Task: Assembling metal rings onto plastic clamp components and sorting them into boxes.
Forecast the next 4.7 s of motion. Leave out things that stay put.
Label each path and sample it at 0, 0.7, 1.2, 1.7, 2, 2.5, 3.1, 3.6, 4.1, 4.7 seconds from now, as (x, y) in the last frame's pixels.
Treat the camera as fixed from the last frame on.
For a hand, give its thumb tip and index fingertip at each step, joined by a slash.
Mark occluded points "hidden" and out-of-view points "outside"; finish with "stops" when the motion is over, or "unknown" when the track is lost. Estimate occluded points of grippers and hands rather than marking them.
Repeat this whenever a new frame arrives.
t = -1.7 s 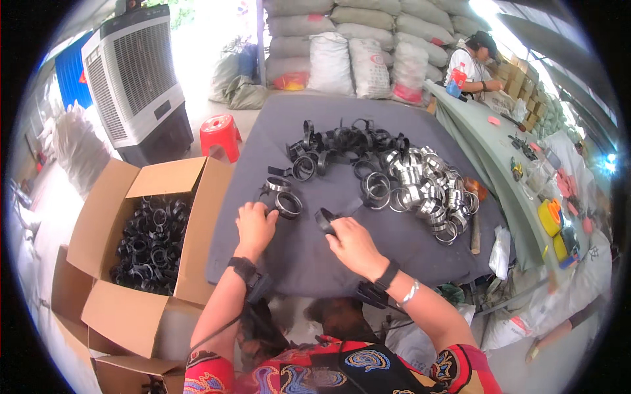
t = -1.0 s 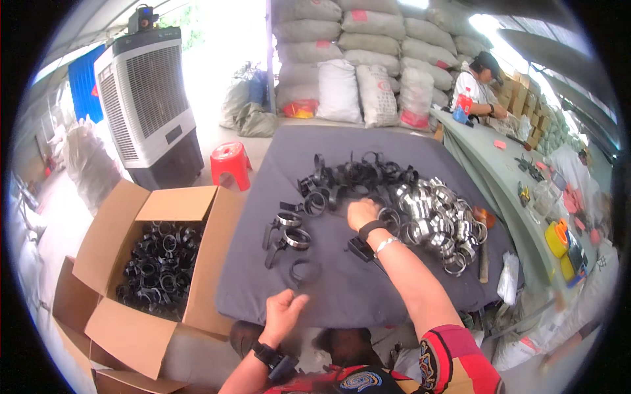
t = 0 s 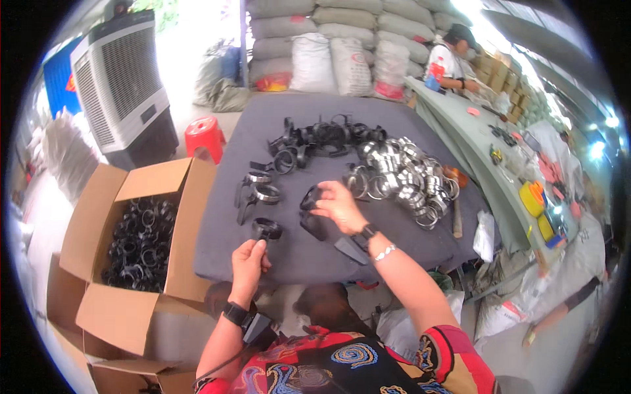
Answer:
black plastic clamp: (266, 230) (267, 228) (270, 234) (270, 262) (272, 266) (274, 262) (268, 269) (265, 256) (262, 242) (275, 198)
black plastic clamp: (312, 202) (296, 202) stops
shiny metal ring: hidden (375, 181) (338, 212) (342, 238) (323, 246) (298, 255) (269, 262) (266, 252) (263, 241) (276, 198)
left hand: (262, 241)/(265, 256) (266, 242)/(267, 257) (261, 243)/(262, 259) (257, 283)/(260, 297) (260, 288)/(265, 298) (263, 283)/(267, 294) (266, 284)/(272, 295) (266, 290)/(272, 297) (256, 267)/(249, 271) (263, 213)/(254, 210)
right hand: (318, 202)/(318, 186) (366, 191)/(369, 191) (355, 197)/(350, 202) (341, 249)/(350, 224) (335, 252)/(321, 223) (314, 270)/(289, 240) (280, 276)/(263, 250) (248, 272)/(244, 249) (282, 216)/(284, 216) (302, 156)/(301, 151)

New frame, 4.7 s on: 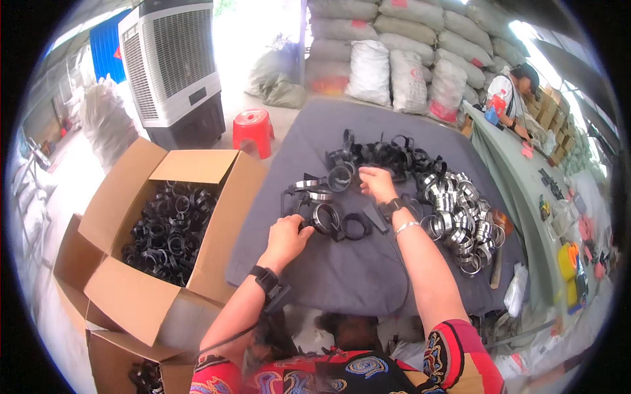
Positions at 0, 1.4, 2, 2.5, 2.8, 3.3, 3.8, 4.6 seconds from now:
shiny metal ring: hidden (431, 219) (381, 278) (371, 281) (351, 289) (322, 286) hidden hidden
left hand: (310, 230)/(300, 225) (315, 309)/(313, 314) (309, 306)/(308, 313) (310, 307)/(309, 313) (311, 306)/(309, 314) (315, 307)/(312, 317) (314, 309)/(313, 318) (313, 313)/(314, 318)
right hand: (360, 175)/(358, 169) (424, 226)/(424, 224) (386, 288)/(394, 274) (382, 286)/(375, 263) (356, 302)/(353, 265) (328, 304)/(318, 271) (301, 291)/(299, 270) (294, 286)/(301, 262)

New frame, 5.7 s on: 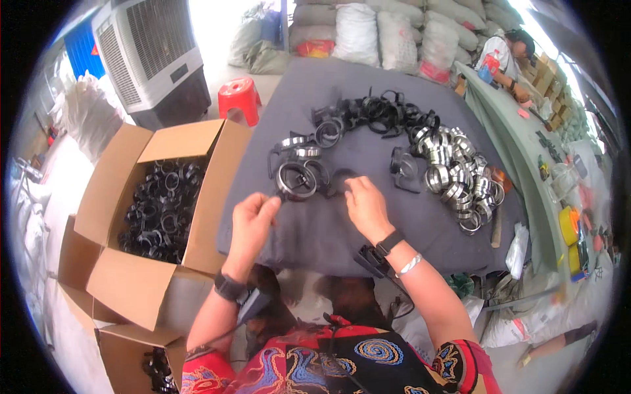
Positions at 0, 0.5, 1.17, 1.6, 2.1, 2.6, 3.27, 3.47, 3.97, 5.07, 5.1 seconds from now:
black plastic clamp: (342, 181) (353, 189) (325, 242) (319, 233) (314, 235) (311, 215) (295, 226) (291, 243) (309, 249) (305, 252) (304, 252)
black plastic clamp: (296, 180) (319, 160) (324, 174) stops
black plastic clamp: (403, 165) (403, 165) (403, 165) (356, 173) (346, 175) stops
shiny metal ring: (296, 180) (320, 160) (324, 174) stops
shiny metal ring: hidden hidden hidden hidden (400, 162) (332, 249) (330, 263) (335, 250) (345, 230) (309, 250) (308, 250)
shiny metal ring: hidden hidden hidden (404, 169) (398, 163) (366, 233) (400, 210) stops
left hand: (277, 201)/(271, 217) (297, 175)/(287, 151) (311, 257)/(309, 269) (308, 253)/(307, 264) (305, 254)/(306, 261) (320, 244)/(312, 243) (278, 251)/(285, 256) (270, 259)/(280, 273) (294, 268)/(295, 280) stops
right hand: (349, 193)/(350, 187) (362, 189)/(360, 191) (396, 193)/(400, 189) (374, 188)/(378, 187) (394, 172)/(401, 175) (362, 252)/(371, 256) (346, 256)/(341, 255) (349, 258)/(350, 250) (347, 236)/(350, 225) (321, 266)/(303, 235) (320, 265)/(302, 235)

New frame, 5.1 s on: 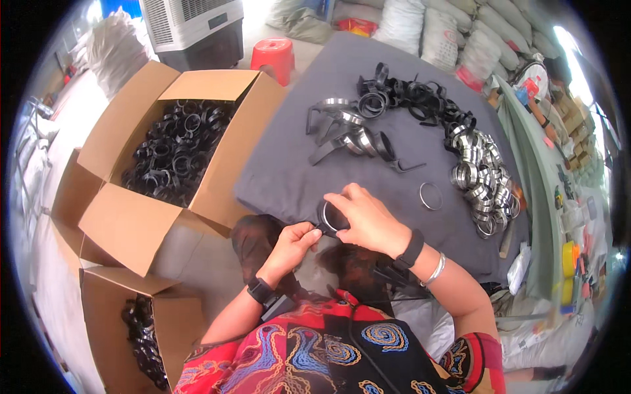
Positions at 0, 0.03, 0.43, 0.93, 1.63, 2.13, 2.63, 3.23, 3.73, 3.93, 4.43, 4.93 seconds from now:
black plastic clamp: (328, 216) (327, 216) (325, 218) (320, 200) (312, 170) (328, 117) (347, 118) (355, 115) (360, 110) stops
black plastic clamp: hidden hidden hidden hidden hidden hidden hidden (408, 113) (411, 180) (396, 194) (337, 212) (337, 212)
shiny metal ring: (336, 214) (335, 214) (332, 214) (324, 197) (312, 171) (328, 116) (347, 118) (355, 115) (360, 110) stops
shiny metal ring: (431, 196) (431, 196) (431, 196) (431, 196) (431, 196) (431, 196) (431, 196) (431, 196) (431, 196) (431, 196) (415, 195) (403, 211)
left hand: (318, 232)/(315, 244) (318, 232)/(315, 244) (317, 231)/(315, 244) (322, 236)/(320, 248) (299, 204)/(288, 200) (309, 130)/(301, 124) (327, 130)/(327, 122) (333, 133)/(328, 114) (379, 159)/(381, 132) (367, 208)/(358, 210) (317, 235)/(316, 241) unknown
right hand: (344, 233)/(333, 197) (343, 232)/(331, 197) (337, 231)/(329, 197) (309, 211)/(315, 185) (343, 176)/(348, 162) (386, 148)/(395, 127) (388, 98)/(388, 99) (418, 112)/(417, 118) (413, 164)/(404, 156) (422, 182)/(421, 163) (421, 211)/(424, 176) (400, 238)/(429, 170)

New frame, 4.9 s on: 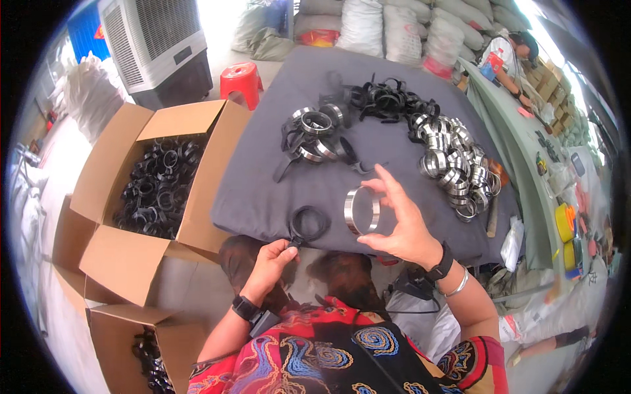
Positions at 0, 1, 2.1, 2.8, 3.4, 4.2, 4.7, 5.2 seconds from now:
black plastic clamp: (309, 223) (309, 222) (306, 226) (308, 227) (302, 231) (280, 126) (295, 120) (275, 126)
shiny metal ring: (362, 211) (374, 216) (303, 222) (302, 226) (302, 228) (280, 125) (294, 118) (274, 124)
right hand: (365, 238)/(378, 167) (388, 222)/(361, 210) (317, 233)/(287, 212) (297, 220)/(289, 196) (288, 242)/(280, 209) (343, 104)/(341, 97) (358, 106)/(353, 99) (391, 114)/(395, 105)

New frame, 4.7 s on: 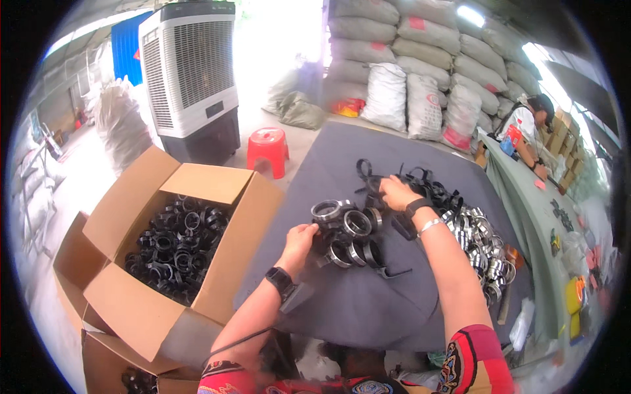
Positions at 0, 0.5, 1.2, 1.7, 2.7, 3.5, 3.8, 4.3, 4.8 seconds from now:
black plastic clamp: (325, 211) (307, 219) stops
black plastic clamp: hidden (420, 193) (375, 311) (367, 317) (345, 310) (327, 305) (314, 315) (323, 320) (321, 321)
shiny metal ring: (325, 210) (307, 218) stops
shiny metal ring: hidden hidden hidden hidden (396, 316) (338, 334) (358, 319) (365, 311) (324, 319)
shiny metal ring: hidden hidden hidden hidden (400, 319) (419, 300) stops
left hand: (317, 225)/(322, 230) (301, 233)/(292, 227) unknown
right hand: (387, 200)/(383, 192) (422, 218)/(426, 208) (379, 320)/(385, 317) (379, 324)/(375, 323) (400, 329)/(399, 327) (359, 331)/(351, 332) (372, 330)/(373, 322) (370, 323)/(369, 294) (334, 335)/(316, 307)

